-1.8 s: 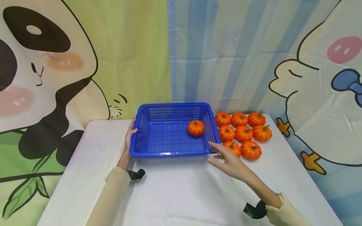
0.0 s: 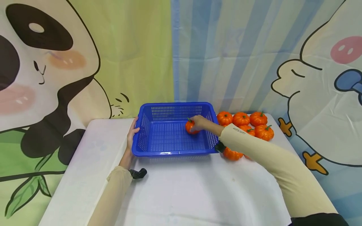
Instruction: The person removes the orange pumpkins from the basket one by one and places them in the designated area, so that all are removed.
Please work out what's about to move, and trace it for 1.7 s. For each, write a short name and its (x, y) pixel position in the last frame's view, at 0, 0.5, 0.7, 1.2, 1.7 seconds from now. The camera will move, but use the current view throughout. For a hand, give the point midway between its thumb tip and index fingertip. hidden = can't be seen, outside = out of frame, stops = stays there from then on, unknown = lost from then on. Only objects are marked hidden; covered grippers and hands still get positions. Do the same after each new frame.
small orange pumpkin: (192, 127) (190, 126) (189, 124) (220, 137) (274, 139)
right hand: (188, 125) (186, 124) (186, 122) (221, 135) (274, 138)

